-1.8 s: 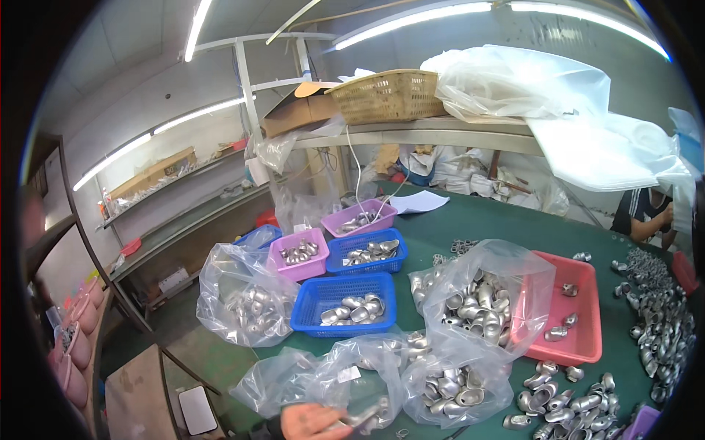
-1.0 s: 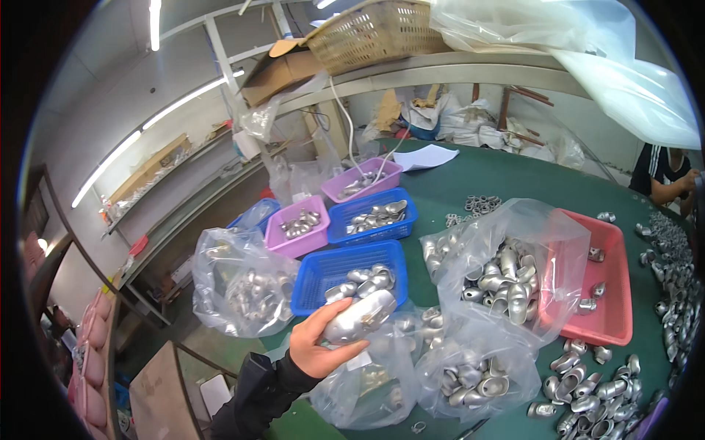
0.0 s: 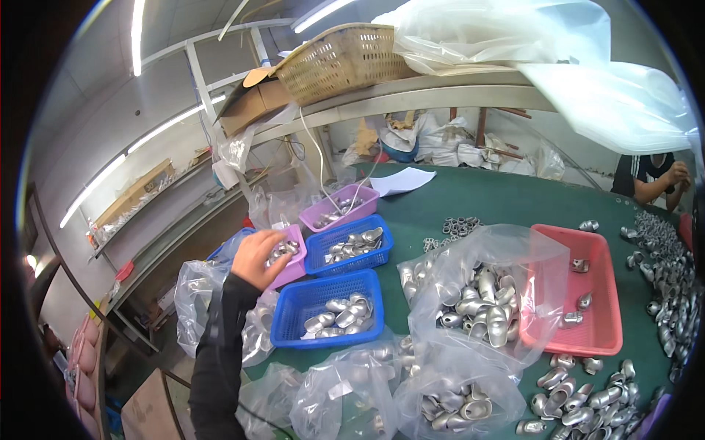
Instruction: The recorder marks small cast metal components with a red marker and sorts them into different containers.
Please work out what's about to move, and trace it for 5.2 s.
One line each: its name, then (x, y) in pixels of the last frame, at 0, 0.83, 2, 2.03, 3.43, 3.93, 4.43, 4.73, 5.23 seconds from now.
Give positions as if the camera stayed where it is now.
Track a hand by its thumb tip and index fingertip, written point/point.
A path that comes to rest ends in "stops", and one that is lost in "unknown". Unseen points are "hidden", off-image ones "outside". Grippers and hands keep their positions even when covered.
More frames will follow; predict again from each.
left hand: (289, 257)/(285, 236) outside outside outside outside outside outside outside outside

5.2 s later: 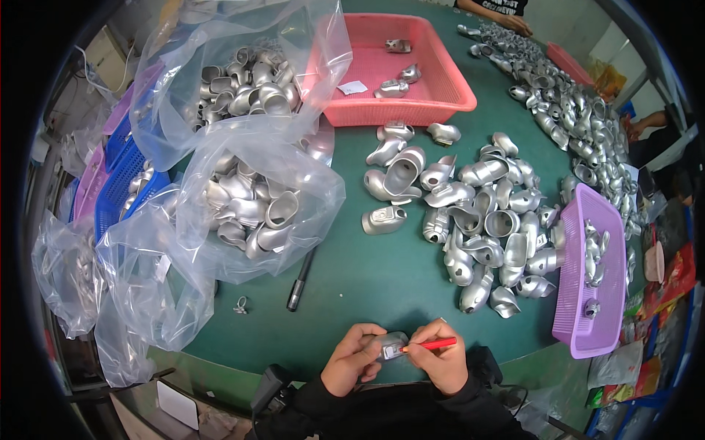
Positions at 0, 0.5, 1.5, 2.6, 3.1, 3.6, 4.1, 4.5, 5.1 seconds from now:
red marker: (434, 344) (423, 355) (435, 365) (462, 361) (456, 333) (461, 341) (460, 342) (453, 344) (463, 360)
large silver cast metal part: (458, 263) (458, 263) (458, 263) (440, 272) (408, 325) (406, 338) (404, 345) (395, 350) (403, 353)
left hand: (377, 343)/(382, 332) (372, 344)/(380, 336) (393, 383)/(378, 329) (439, 298)/(441, 267) (374, 329)/(398, 321) (396, 363)/(400, 327) (410, 370)/(397, 330) (405, 373)/(384, 336) (406, 380)/(396, 334)
right hand: (411, 344)/(416, 343) (393, 351)/(406, 350) (407, 370)/(409, 348) (445, 350)/(445, 346) (430, 334)/(438, 304) (432, 343)/(437, 313) (429, 346)/(432, 319) (426, 348)/(425, 324) (434, 358)/(434, 339)

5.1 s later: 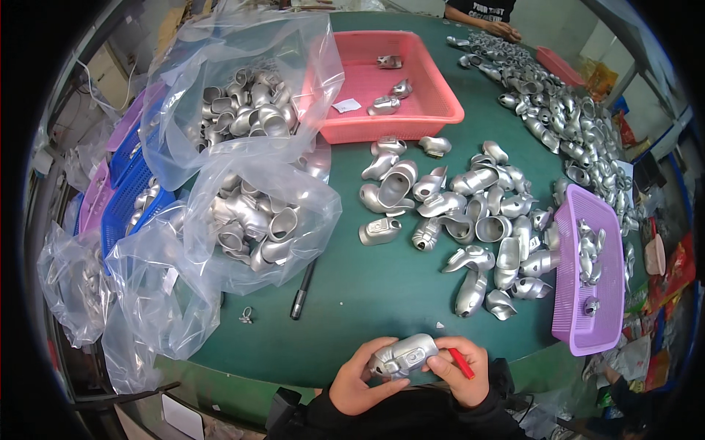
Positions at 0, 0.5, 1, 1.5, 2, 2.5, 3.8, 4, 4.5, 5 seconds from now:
red marker: (460, 362) (454, 356) (452, 349) (443, 360) (451, 359) (440, 380) (493, 361) (470, 360) (451, 327) (456, 337)
large silver cast metal part: (402, 356) (397, 363) (406, 360) (402, 359) (398, 358) (371, 367) hidden hidden hidden hidden
large silver cast metal part: (469, 258) (469, 258) (469, 258) (469, 258) (469, 258) (469, 258) (469, 258) (465, 261) (463, 268) (357, 291)
smooth silver cast metal part: (470, 293) (470, 293) (470, 293) (470, 293) (470, 293) (470, 293) (470, 293) (470, 293) (470, 293) (401, 322)
left hand: (406, 383)/(395, 339) (401, 382)/(385, 346) (393, 381)/(395, 354) (390, 378)/(379, 350) (394, 378)/(377, 339) (357, 373)/(354, 327) (467, 308)/(472, 265) (469, 276)/(457, 238) (449, 275)/(453, 256) (357, 302)/(350, 280)
right hand: (432, 360)/(432, 343) (433, 352)/(423, 339) (431, 349)/(419, 332) (413, 371)/(417, 334) (429, 365)/(418, 338) (418, 374)/(406, 370) (486, 342)/(480, 336) (467, 344)/(464, 334) (450, 315)/(452, 302) (426, 335)/(430, 313)

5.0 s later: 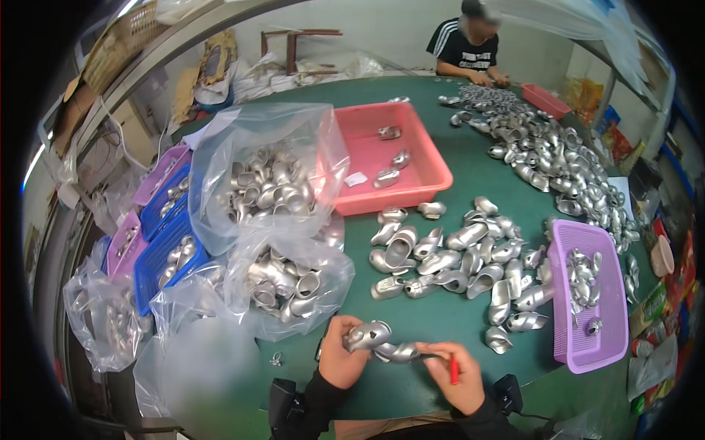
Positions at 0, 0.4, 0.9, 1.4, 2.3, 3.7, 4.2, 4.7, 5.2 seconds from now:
red marker: (453, 367) (448, 372) (452, 374) (463, 386) (452, 391) hidden (471, 399) (474, 400) (456, 376)
large silver cast metal part: (367, 335) (404, 378) (411, 381) (426, 384) (412, 384) (100, 372) hidden hidden hidden
smooth silver cast metal part: (397, 352) (387, 345) (387, 345) (387, 345) (387, 345) (387, 345) (387, 345) (403, 347) (413, 378)
left hand: (367, 345)/(360, 327) (413, 397)/(399, 352) (411, 408)/(400, 354) (395, 389)/(418, 380) (393, 390)/(402, 370) (95, 364)/(95, 357) (141, 348)/(142, 343) (404, 367)/(394, 331) (407, 391)/(423, 362)
right hand: (426, 367)/(428, 349) (420, 388)/(422, 352) (426, 394)/(426, 356) (427, 407)/(442, 357) (419, 405)/(429, 368) (414, 401)/(410, 397) (445, 392)/(438, 391) (456, 391)/(449, 392) (437, 375)/(435, 350)

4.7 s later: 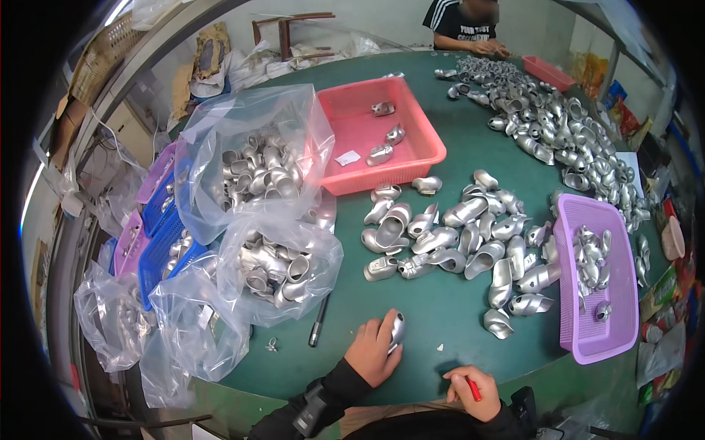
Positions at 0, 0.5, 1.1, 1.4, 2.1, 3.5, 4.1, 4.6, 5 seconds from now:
red marker: (474, 388) (453, 363) (453, 368) (453, 370) (455, 378) (448, 389) (484, 377) (487, 376) (449, 367)
smooth silver cast metal part: (394, 331) (405, 366) (400, 368) (397, 373) (401, 376) (352, 402) hidden hidden hidden
small silver cast metal part: (381, 268) (381, 268) (381, 268) (381, 268) (381, 268) (381, 268) (381, 268) (387, 283) (406, 363)
left hand: (402, 351)/(392, 313) (398, 378)/(418, 347) (390, 377)/(400, 345) (381, 367)/(410, 348) (388, 393)/(401, 353) (360, 407)/(367, 387) (335, 307)/(321, 261) (394, 291)/(380, 258) (413, 378)/(400, 327)
right hand: (455, 378)/(448, 378) (433, 362)/(431, 334) (428, 365)/(424, 347) (428, 368)/(425, 351) (427, 374)/(423, 356) (422, 404)/(415, 389) (467, 365)/(461, 361) (472, 361)/(462, 362) (423, 373)/(420, 345)

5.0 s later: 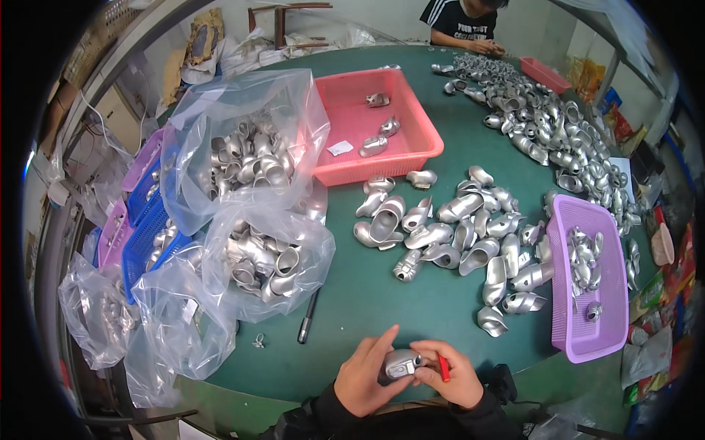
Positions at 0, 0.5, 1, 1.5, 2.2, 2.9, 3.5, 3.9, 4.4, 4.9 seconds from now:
red marker: (444, 367) (439, 368) (454, 384) (452, 373) (452, 380) (422, 364) (472, 354) (442, 368) (488, 352) (475, 377)
small silver cast metal part: (401, 364) (409, 369) (415, 370) (415, 371) (416, 373) (396, 362) (412, 363) (412, 365) (408, 374) hidden
left hand: (408, 379)/(395, 327) (404, 393)/(399, 355) (398, 377)/(408, 352) (394, 381)/(397, 366) (404, 395)/(399, 357) (412, 385)/(401, 384) (415, 377)/(413, 356) (412, 376)/(409, 356) (412, 385)/(406, 364) (393, 296)/(384, 263)
right hand: (418, 374)/(414, 345) (417, 382)/(412, 349) (421, 388)/(426, 356) (422, 386)/(425, 348) (419, 391)/(428, 355) (404, 364)/(404, 336) (458, 348)/(447, 344) (418, 366)/(427, 366) (473, 344)/(478, 348) (458, 367)/(454, 364)

